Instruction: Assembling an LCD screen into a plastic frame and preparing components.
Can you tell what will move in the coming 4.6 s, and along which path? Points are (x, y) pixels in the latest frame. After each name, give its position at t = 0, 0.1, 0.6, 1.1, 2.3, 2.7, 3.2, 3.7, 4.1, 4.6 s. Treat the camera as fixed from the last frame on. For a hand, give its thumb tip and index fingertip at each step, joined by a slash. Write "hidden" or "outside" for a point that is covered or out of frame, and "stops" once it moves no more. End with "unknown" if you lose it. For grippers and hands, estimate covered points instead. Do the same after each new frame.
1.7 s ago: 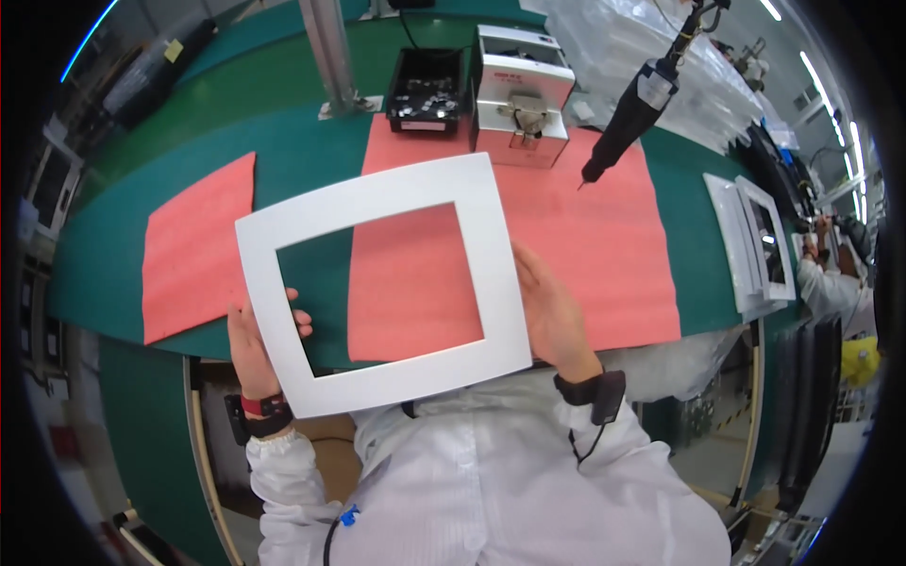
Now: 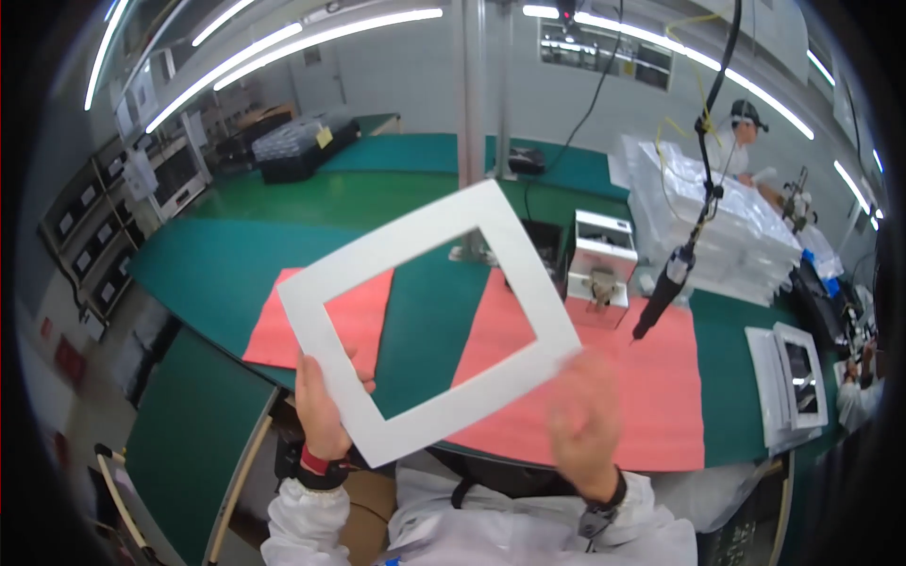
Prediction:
white plastic frame: (429, 323) (432, 328) (441, 329) (359, 378) (557, 409) (551, 384) (552, 374) stops
left hand: (303, 357)/(327, 342) (301, 356)/(329, 347) (382, 311)/(408, 324) (471, 354)/(486, 378) (449, 419)/(460, 383) (445, 393)/(459, 364) (439, 377)/(437, 355) (506, 468)/(501, 477) (456, 459)/(456, 462) (454, 461)/(456, 461)
right hand: (552, 407)/(561, 374) (591, 373)/(612, 327) (555, 531)/(523, 402) (523, 393)/(527, 351) (635, 457)/(641, 437) (626, 432)/(633, 410) (646, 438)/(654, 427) outside outside (557, 565)/outside

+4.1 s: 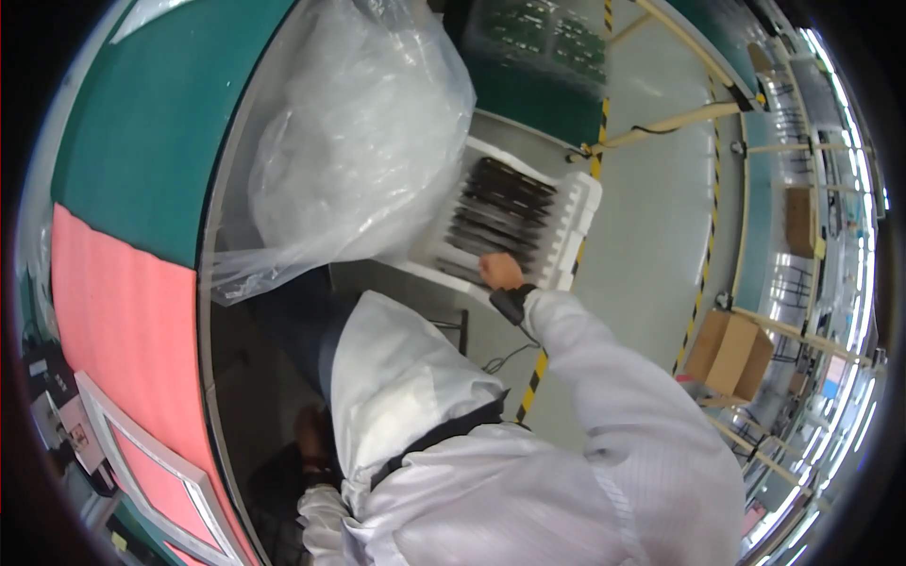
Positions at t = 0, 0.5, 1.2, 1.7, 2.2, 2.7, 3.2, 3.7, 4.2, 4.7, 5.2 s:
LCD panel with orange circuit strip: (464, 272) (464, 272) (456, 270) (451, 268) (448, 272) (446, 270) (467, 263) (494, 294) hidden hidden outside
left hand: (312, 416)/(315, 414) (313, 421)/(314, 416) (316, 422)/(314, 414) (314, 423)/(315, 417) (316, 426)/(314, 418) (316, 423)/(316, 417) (316, 419)/(314, 413) (305, 418)/(310, 414) outside outside outside
right hand: (477, 268)/(475, 261) (458, 274)/(465, 266) (466, 277)/(466, 271) (439, 283)/(457, 264) (439, 290)/(453, 276) (448, 279)/(448, 273) (469, 262)/(465, 257) (567, 282)/(580, 274) unknown

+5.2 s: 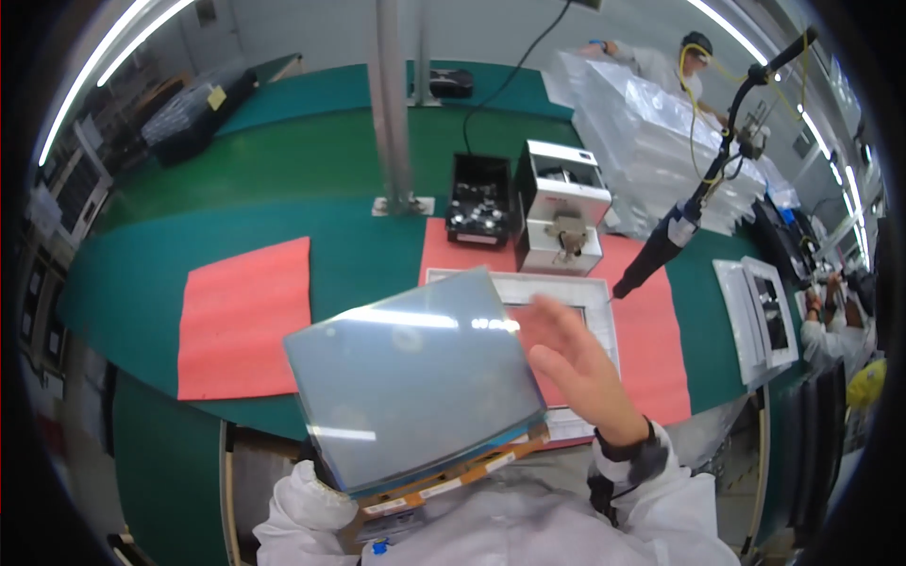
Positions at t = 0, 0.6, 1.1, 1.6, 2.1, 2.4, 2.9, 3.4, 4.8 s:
LCD panel with orange circuit strip: (418, 385) (488, 346) (470, 367) (397, 317) (251, 345) (270, 348) (474, 339) (467, 381) (464, 374)
left hand: (382, 390)/(394, 359) (407, 329)/(406, 337) (395, 355)/(403, 352) (350, 296)/(368, 297) (323, 292)/(351, 288) (326, 290)/(356, 286) (377, 319)/(389, 318) (391, 354)/(385, 371) (401, 326)/(412, 332)
right hand: (529, 363)/(536, 301) (575, 345)/(575, 317) (562, 367)/(561, 338) (430, 438)/(444, 330) (368, 451)/(351, 367) (412, 406)/(400, 336) (564, 367)/(575, 318) (549, 384)/(553, 371) (422, 311)/(415, 303)

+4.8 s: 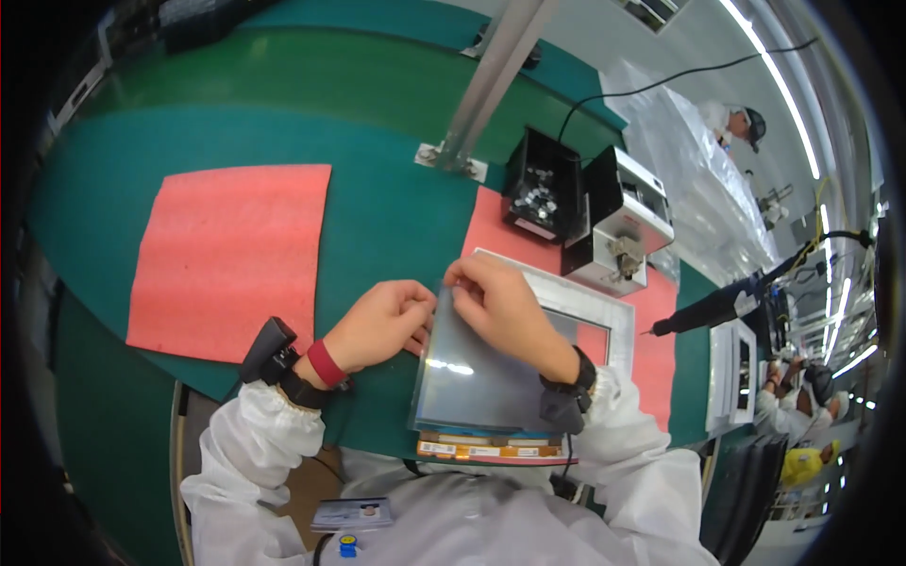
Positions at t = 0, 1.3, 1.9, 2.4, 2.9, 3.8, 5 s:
right hand: (461, 294)/(455, 282) (457, 289)/(452, 280) (457, 287)/(455, 278) (456, 287)/(451, 279) (457, 286)/(452, 278) (460, 298)/(448, 275) (563, 382)/(563, 378)

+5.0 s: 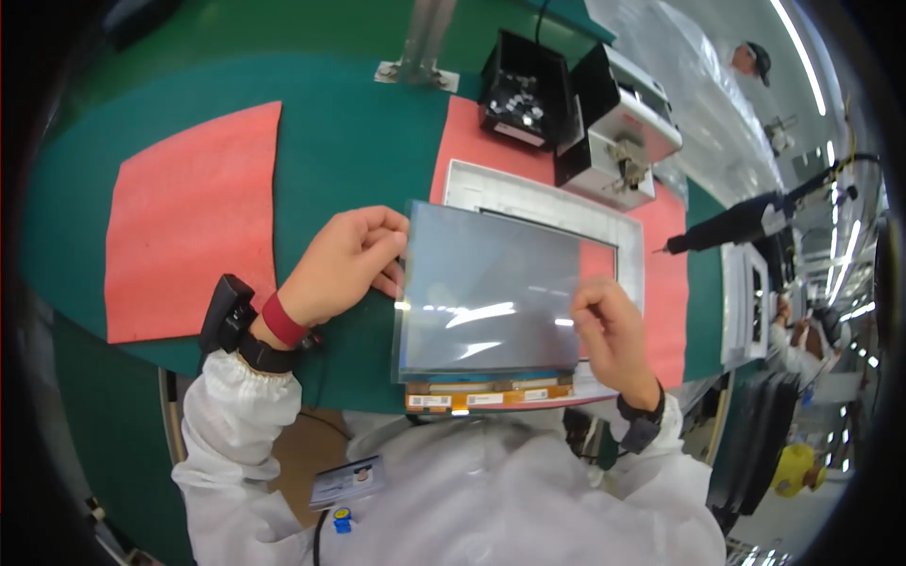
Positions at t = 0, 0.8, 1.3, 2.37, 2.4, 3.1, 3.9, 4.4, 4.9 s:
LCD panel with orange circuit strip: (491, 300) (513, 303) (518, 299) (507, 296) (507, 296) (507, 296) (507, 296) (511, 296) (676, 274)
clear protective film: (495, 290) (596, 325) (653, 336) (165, 128) (177, 105) (188, 224) stops
left hand: (402, 238)/(408, 243) (377, 227)/(386, 230) (380, 222)/(389, 225) (73, 156)/(93, 131) (71, 166)/(88, 145) (122, 250)/(71, 232) (301, 313)/(280, 280) (371, 269)/(383, 303) (651, 387)/(603, 281)
right hand: (575, 313)/(576, 309) (691, 329)/(687, 326) (746, 335)/(742, 332) (684, 305)/(720, 244) (678, 299)/(706, 243) (620, 322)/(629, 290) (628, 329)/(634, 312) (649, 329)/(657, 309) (680, 288)/(680, 265)

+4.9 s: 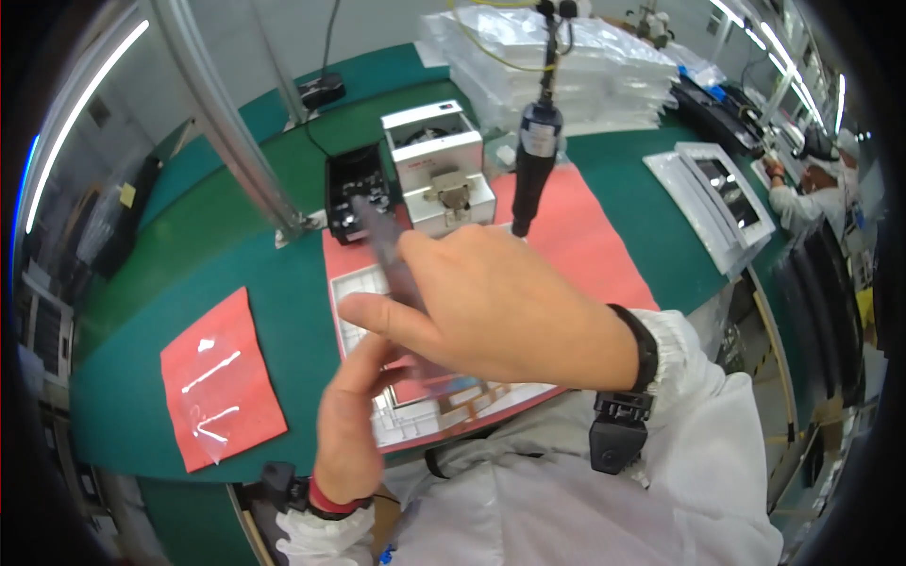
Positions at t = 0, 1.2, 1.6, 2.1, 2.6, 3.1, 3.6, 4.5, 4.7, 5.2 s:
LCD panel with orange circuit strip: (408, 290) (453, 360) (464, 345) (466, 338) (465, 334) (464, 335) (463, 337) (459, 341) stops
left hand: (336, 392)/(394, 321) (361, 388)/(368, 395) (369, 397)/(362, 359) (379, 402)/(378, 366) (375, 396)/(378, 364) (371, 399)/(378, 367) (367, 397)/(379, 366) (421, 370)/(439, 336) stops
right hand: (378, 309)/(429, 273) (533, 330)/(519, 309) (544, 321)/(532, 302) (544, 315)/(530, 295) (541, 311)/(529, 292) (540, 313)/(530, 291) (543, 320)/(541, 292) (514, 279)/(511, 260) (517, 281)/(515, 263) (520, 275)/(515, 257)

